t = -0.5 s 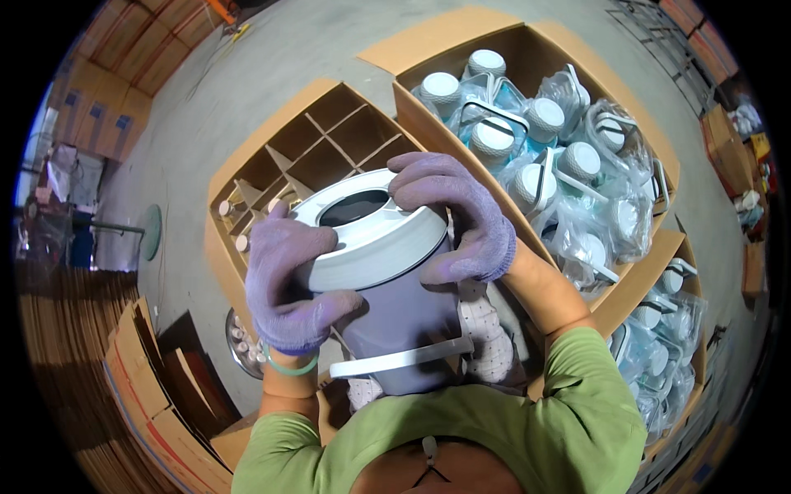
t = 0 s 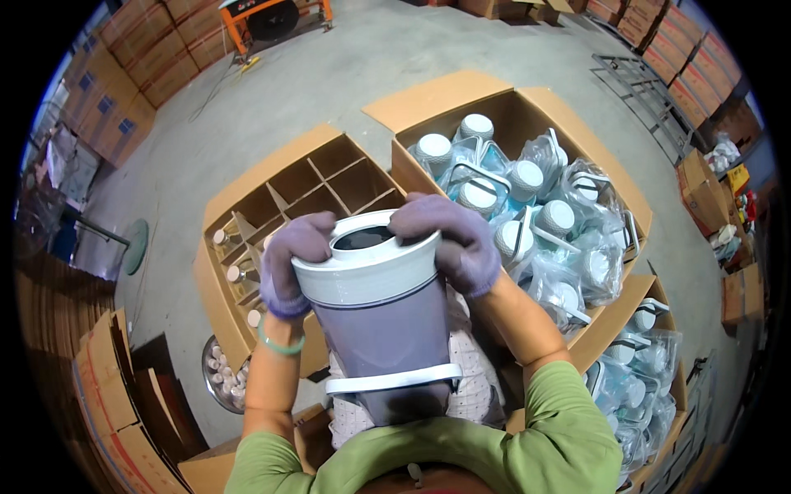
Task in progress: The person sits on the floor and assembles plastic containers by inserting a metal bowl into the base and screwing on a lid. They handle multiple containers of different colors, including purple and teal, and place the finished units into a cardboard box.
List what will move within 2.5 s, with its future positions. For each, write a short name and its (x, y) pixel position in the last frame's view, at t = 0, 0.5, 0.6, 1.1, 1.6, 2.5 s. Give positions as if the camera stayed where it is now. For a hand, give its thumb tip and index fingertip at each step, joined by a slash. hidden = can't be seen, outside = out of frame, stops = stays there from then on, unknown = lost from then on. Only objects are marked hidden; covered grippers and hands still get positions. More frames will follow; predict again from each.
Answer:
purple plastic container with light lid and handle: (381, 315) (375, 311) (363, 319) (429, 340) (373, 325) (432, 410)
left hand: (284, 247)/(316, 256) (325, 249)/(330, 200) (312, 229)/(324, 196) (203, 382)/(198, 297) (249, 397)/(250, 364) (488, 329)/(474, 293)
right hand: (435, 257)/(403, 230) (432, 227)/(388, 216) (447, 279)/(383, 237) (446, 211)/(410, 211) (419, 231)/(377, 241) (488, 258)/(495, 251)

